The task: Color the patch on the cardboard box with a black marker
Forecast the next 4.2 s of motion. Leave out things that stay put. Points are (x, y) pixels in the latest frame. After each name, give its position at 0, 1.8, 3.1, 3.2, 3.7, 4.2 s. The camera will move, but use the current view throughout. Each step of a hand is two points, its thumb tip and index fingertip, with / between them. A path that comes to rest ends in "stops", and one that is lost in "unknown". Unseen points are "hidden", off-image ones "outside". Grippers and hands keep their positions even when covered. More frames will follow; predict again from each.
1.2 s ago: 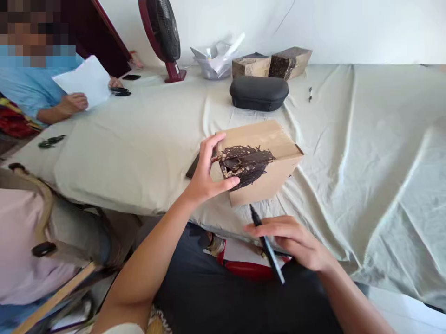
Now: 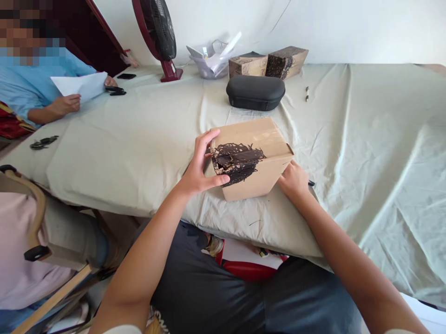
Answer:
black smartphone: hidden (201, 157) (192, 185) (197, 186) (175, 169) (196, 165)
left hand: (227, 185)/(219, 132) (210, 159)/(192, 152) (196, 203)/(201, 159) (198, 202)/(205, 162) (151, 161)/(182, 151) (192, 153)/(194, 164)
right hand: (276, 167)/(277, 168) (258, 194)/(267, 153) (258, 198)/(263, 157) (257, 196)/(264, 156) (257, 197)/(264, 155) (262, 192)/(272, 151)

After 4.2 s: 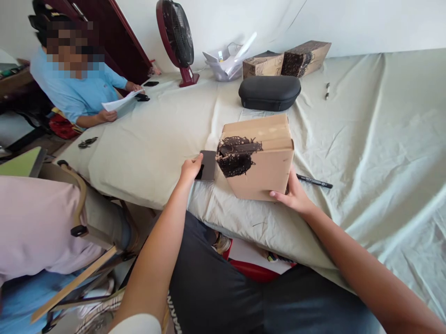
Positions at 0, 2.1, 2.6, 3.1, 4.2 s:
cardboard box with black patch: (256, 157) hidden (301, 180) (267, 179) (249, 156)

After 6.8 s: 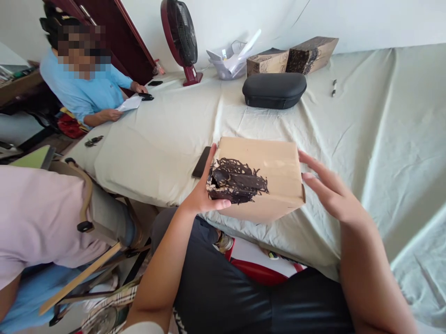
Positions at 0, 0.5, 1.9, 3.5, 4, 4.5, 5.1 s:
cardboard box with black patch: (256, 178) (253, 177) (261, 178) (270, 161) (271, 153) (262, 155) (253, 157)
black marker: hidden hidden hidden (261, 235) (234, 234) (287, 170) (280, 152)
left hand: (233, 205)/(229, 155) (233, 202)/(234, 164) (238, 204)/(230, 151) (250, 198)/(214, 142) (248, 189)/(220, 145) unknown
right hand: (300, 178)/(293, 155) (293, 172)/(288, 169) (291, 187)/(286, 178) (238, 203)/(235, 216) (230, 196)/(235, 219) (232, 175)/(238, 185) (233, 164)/(246, 169)

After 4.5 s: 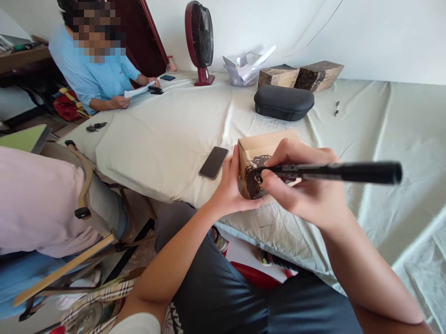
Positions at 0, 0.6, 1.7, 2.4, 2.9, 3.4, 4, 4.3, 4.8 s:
cardboard box with black patch: (269, 161) (259, 162) (273, 164) (274, 165) (272, 165) (261, 164) stops
black marker: (328, 172) (316, 155) (371, 152) (369, 179) (320, 230) (345, 219) (308, 194) (316, 186) (332, 170)
black marker cap: hidden hidden hidden hidden hidden (295, 186) (295, 186) (302, 187) (315, 188)
right hand: (263, 173)/(272, 183) (261, 164)/(276, 169) (312, 161)/(320, 166) (318, 178)/(327, 178) (290, 200)/(295, 209) (329, 209)/(338, 193) (311, 197)/(306, 192) (287, 184)/(286, 181) (323, 171)/(329, 186)

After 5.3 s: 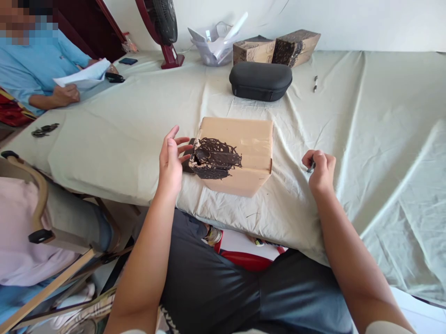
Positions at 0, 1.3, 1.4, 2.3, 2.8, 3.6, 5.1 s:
cardboard box with black patch: (233, 155) (236, 150) (264, 144) (264, 141) (263, 141) (268, 141) (259, 141)
black smartphone: (188, 156) (195, 153) (195, 153) (190, 149) (198, 164) (224, 176) (201, 159)
black marker cap: (309, 170) (291, 163) stops
right hand: (315, 148)/(309, 169) (247, 188)/(265, 136) (260, 181)/(271, 142) (263, 183)/(290, 139) (263, 184)/(288, 141) (262, 184)/(285, 140) (258, 189)/(280, 141)

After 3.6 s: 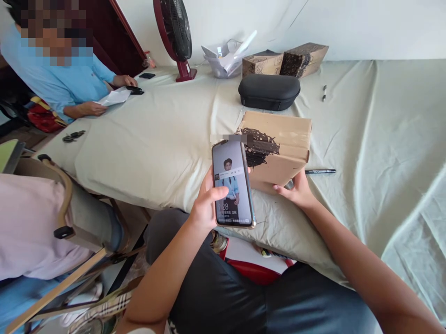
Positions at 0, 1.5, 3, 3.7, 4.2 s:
cardboard box with black patch: (275, 150) (266, 149) hidden hidden hidden
black smartphone: (232, 183) (210, 166) hidden (224, 166) (224, 166)
left hand: (229, 185)/(232, 165) (209, 145)/(209, 159) unknown

